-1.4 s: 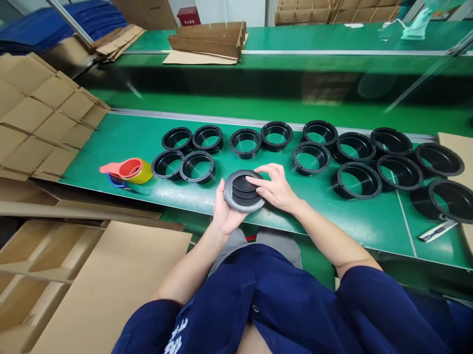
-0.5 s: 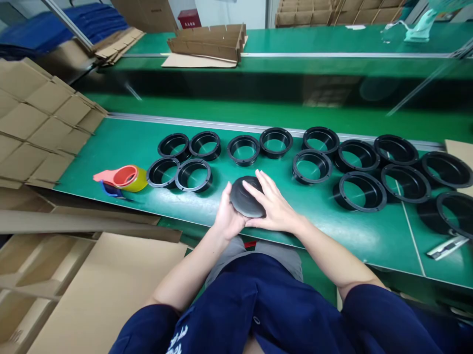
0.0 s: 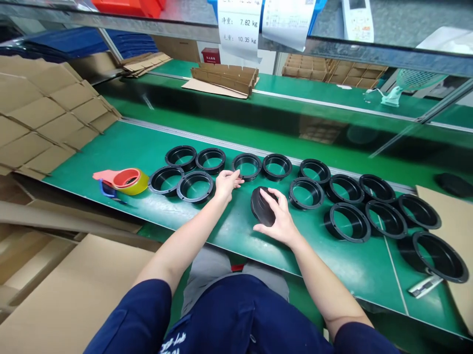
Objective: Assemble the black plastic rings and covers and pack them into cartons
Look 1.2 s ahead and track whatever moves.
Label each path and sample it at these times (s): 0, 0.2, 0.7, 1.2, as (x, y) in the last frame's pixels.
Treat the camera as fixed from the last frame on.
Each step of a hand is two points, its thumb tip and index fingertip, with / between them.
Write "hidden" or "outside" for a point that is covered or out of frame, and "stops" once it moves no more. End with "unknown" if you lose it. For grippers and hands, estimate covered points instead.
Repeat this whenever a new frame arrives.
black round louvered vent cover: (263, 206) (265, 205) (239, 208) (236, 210)
black plastic ring: (247, 166) (242, 185) (236, 216) (234, 216)
left hand: (243, 165)/(233, 174) (241, 187)/(229, 193) (219, 218)/(224, 223) (210, 215)/(214, 217)
right hand: (252, 229)/(261, 191) (252, 225)/(262, 189) (230, 231)/(237, 196) (230, 206)/(233, 185)

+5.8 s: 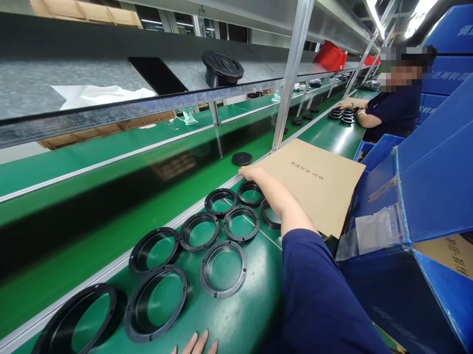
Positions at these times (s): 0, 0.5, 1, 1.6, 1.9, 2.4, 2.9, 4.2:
black round louvered vent cover: (242, 158) (239, 161) (197, 168) outside outside outside outside outside
black plastic ring: (78, 323) (78, 323) (78, 323) (78, 323) (78, 323) (78, 323) (78, 323) outside
right hand: (244, 181)/(241, 176) (233, 160)/(237, 159) (208, 166)/(212, 165) outside outside outside outside outside

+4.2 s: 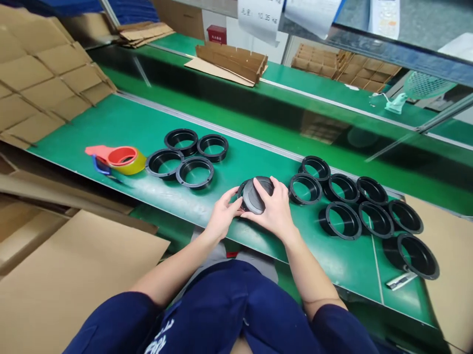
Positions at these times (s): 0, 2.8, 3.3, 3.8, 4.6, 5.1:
black plastic ring: (195, 173) (195, 173) (195, 173) (195, 173) (192, 175) (261, 177)
black plastic ring: (165, 163) (165, 163) (165, 163) (165, 163) (163, 165) (234, 160)
black plastic ring: (181, 141) (181, 141) (181, 141) (181, 141) (182, 142) (250, 142)
black plastic ring: (213, 147) (213, 147) (213, 147) (213, 147) (213, 149) (275, 154)

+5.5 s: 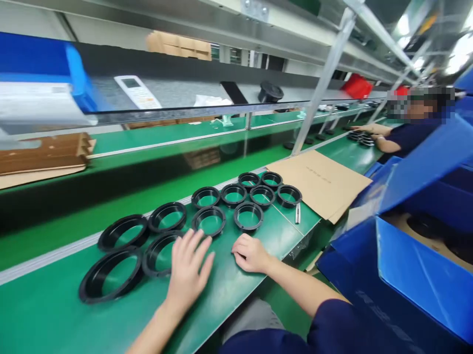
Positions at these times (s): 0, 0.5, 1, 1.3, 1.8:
left hand: (208, 255)/(211, 241) (231, 276)/(237, 260) (234, 276)/(240, 258) (233, 276)/(238, 262) (232, 276)/(238, 268)
right hand: (236, 253)/(231, 257) (236, 246)/(233, 248) (237, 241)/(236, 243) (234, 246)/(236, 248) (221, 247)/(219, 250)

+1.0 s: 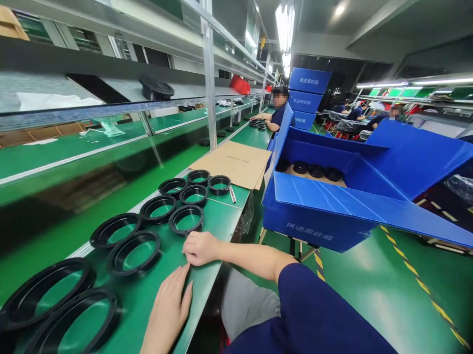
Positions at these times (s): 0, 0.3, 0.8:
left hand: (193, 285)/(192, 265) (191, 287)/(192, 270) (190, 286)/(194, 276)
right hand: (185, 254)/(185, 257) (184, 261)/(186, 262) (166, 273)/(164, 277)

